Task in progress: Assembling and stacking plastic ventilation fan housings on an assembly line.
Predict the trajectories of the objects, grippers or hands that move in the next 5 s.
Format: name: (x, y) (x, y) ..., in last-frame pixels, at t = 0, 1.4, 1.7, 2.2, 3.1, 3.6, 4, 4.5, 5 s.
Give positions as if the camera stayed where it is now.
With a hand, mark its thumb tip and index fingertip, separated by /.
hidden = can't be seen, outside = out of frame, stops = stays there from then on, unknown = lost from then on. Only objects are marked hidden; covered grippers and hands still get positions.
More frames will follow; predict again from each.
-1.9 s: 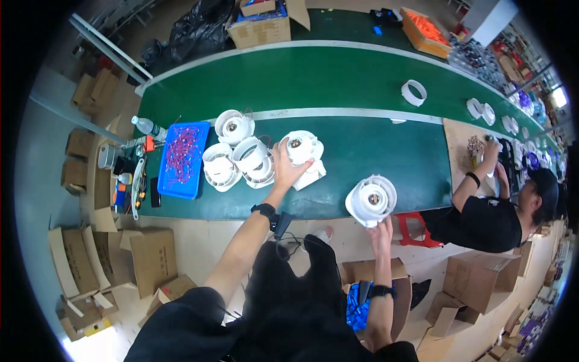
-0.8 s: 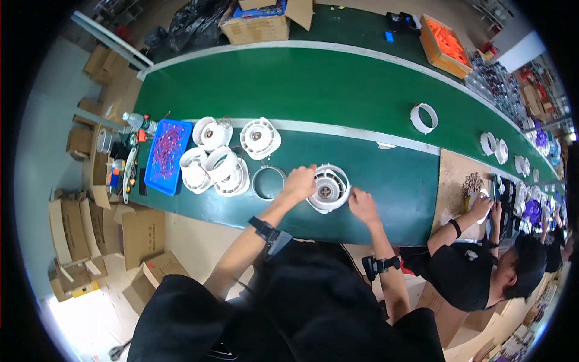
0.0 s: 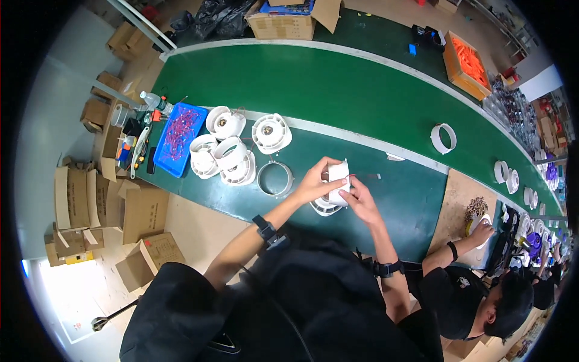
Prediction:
white plastic ring with wire: (274, 178) (274, 178) (274, 178) (274, 178) (274, 178) (274, 178) (278, 177) (309, 181) (331, 190)
white fan housing base with motor: (326, 203) (326, 203) (326, 203) (326, 203) (339, 177) (367, 119) (365, 109) stops
white plastic ring with wire: (338, 183) (332, 181) (334, 154) (328, 168) (329, 95) stops
left hand: (341, 182)/(341, 164) (322, 163)/(332, 160) (313, 145)/(326, 147) (321, 159)/(325, 160) (326, 178)/(334, 171) (329, 133)/(328, 115) (275, 171)/(276, 159) (298, 178)/(298, 166) (312, 182)/(322, 163)
right hand: (338, 193)/(337, 182) (346, 167)/(339, 168) (354, 157)/(346, 154) (352, 165)/(347, 174) (350, 187)/(354, 177) (378, 145)/(382, 142) (358, 172)/(354, 170) (321, 180)/(315, 168) (359, 165)/(344, 150)

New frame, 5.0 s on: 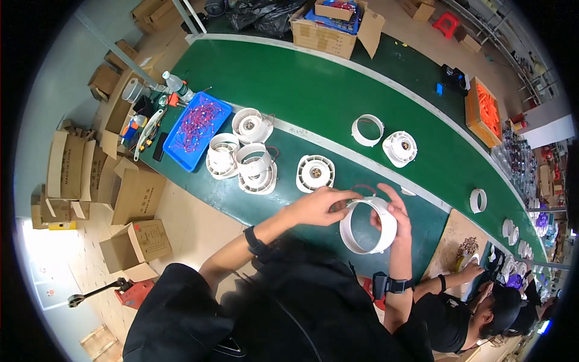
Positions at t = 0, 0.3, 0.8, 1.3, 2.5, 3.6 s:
white fan housing base with motor: (315, 174) (315, 174) (315, 174) (315, 174) (322, 175) (310, 95)
white plastic ring with wire: (368, 225) (364, 229) (334, 210) (331, 218) (269, 94) (269, 94)
left hand: (346, 211)/(357, 195) (350, 198)/(361, 190) (335, 188)/(339, 184) (333, 196)/(333, 196) (322, 197)/(335, 164) (221, 263)/(225, 264)
right hand: (393, 204)/(378, 185) (389, 222)/(392, 195) (341, 217)/(340, 205) (340, 217)/(337, 206) (346, 152)/(344, 148) (330, 194)/(329, 197)

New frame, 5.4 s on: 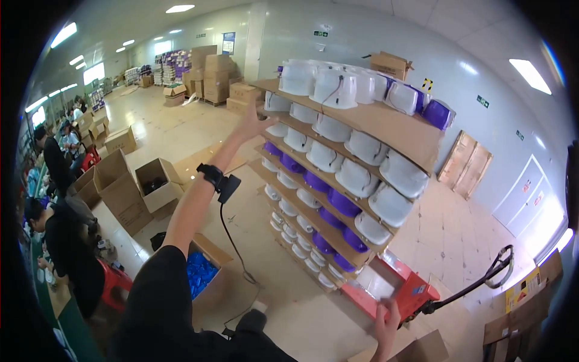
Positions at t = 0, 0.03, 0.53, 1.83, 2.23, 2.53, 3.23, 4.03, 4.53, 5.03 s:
white fan housing with ring: (298, 79) (298, 79) (300, 81) (316, 87) (313, 87) (319, 85) (453, 200) hidden hidden hidden
white fan housing with ring: (334, 88) (334, 88) (334, 88) (348, 96) (351, 96) (382, 108) hidden hidden hidden hidden
left hand: (281, 125)/(267, 101) (280, 115)/(264, 89) (302, 92)/(283, 63) (320, 100)/(303, 69) (317, 101)/(300, 70) (319, 100)/(305, 65) (418, 208)/(428, 123) unknown
right hand: (380, 318)/(383, 313) (378, 301)/(383, 292) (335, 101)/(370, 78) (341, 109)/(387, 84) (341, 111)/(398, 94) (365, 124)/(438, 116) unknown

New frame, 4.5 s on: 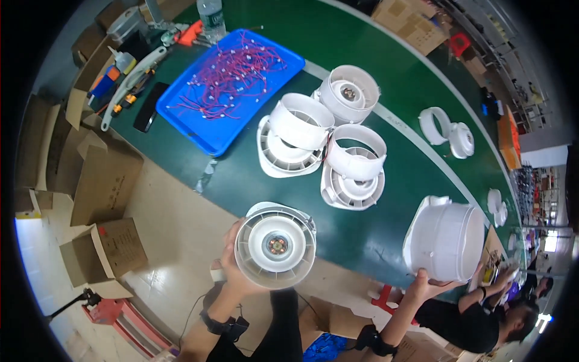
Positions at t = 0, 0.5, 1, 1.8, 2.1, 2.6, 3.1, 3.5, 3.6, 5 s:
white fan housing with ring: (276, 244) (285, 221) (290, 206) stops
white fan housing with ring: (445, 240) (410, 140) (400, 133) stops
left hand: (287, 273)/(235, 232) (250, 233)/(248, 208) (294, 246)/(237, 205) outside unknown
right hand: (425, 268)/(477, 264) (403, 163)/(445, 146) (409, 172)/(434, 149) outside unknown

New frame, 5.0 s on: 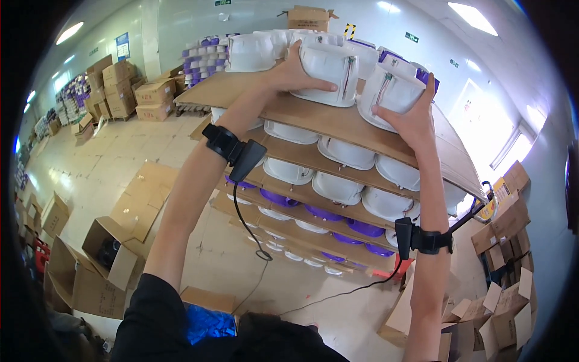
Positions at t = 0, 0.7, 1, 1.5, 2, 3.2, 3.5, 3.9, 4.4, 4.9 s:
white fan housing base with motor: (327, 81) (346, 68) (449, 93) hidden hidden hidden hidden hidden hidden hidden
white plastic ring with wire: (328, 68) (348, 53) (454, 73) hidden hidden hidden hidden hidden hidden hidden
white fan housing base with motor: (391, 100) (421, 102) (519, 158) hidden hidden hidden hidden hidden hidden hidden
white plastic ring with wire: (397, 88) (427, 88) (526, 143) hidden hidden hidden hidden hidden hidden hidden
left hand: (332, 91)/(296, 44) (348, 80)/(306, 25) (451, 113)/(417, 17) unknown
right hand: (378, 109)/(432, 76) (405, 109)/(462, 85) (506, 169)/(553, 162) unknown

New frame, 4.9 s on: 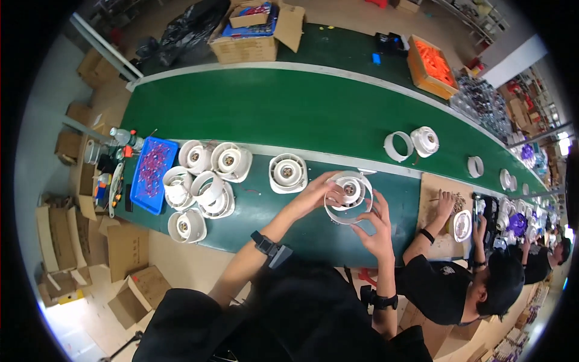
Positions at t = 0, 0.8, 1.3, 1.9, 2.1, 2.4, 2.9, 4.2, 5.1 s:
white plastic ring with wire: (287, 171) (287, 171) (287, 171) (287, 171) (287, 171) (287, 171) (287, 171) (286, 174) (265, 215)
white plastic ring with wire: (348, 197) (322, 220) (300, 240) (305, 197) (298, 200) (346, 149) (288, 115) stops
left hand: (331, 179)/(340, 175) (317, 208)/(311, 204) (294, 210)/(301, 199) (277, 170)/(297, 180) (279, 168)/(289, 178) (287, 194)/(290, 190) (281, 188)/(284, 184) (275, 181)/(267, 170) (257, 200)/(262, 187)
right hand: (358, 223)/(364, 214) (325, 223)/(326, 226) (336, 219)/(318, 224) (342, 190)/(332, 181) (321, 199)/(323, 181) (360, 154)/(363, 153) (364, 178)/(364, 170) (325, 173)/(324, 166) (266, 221)/(258, 204)

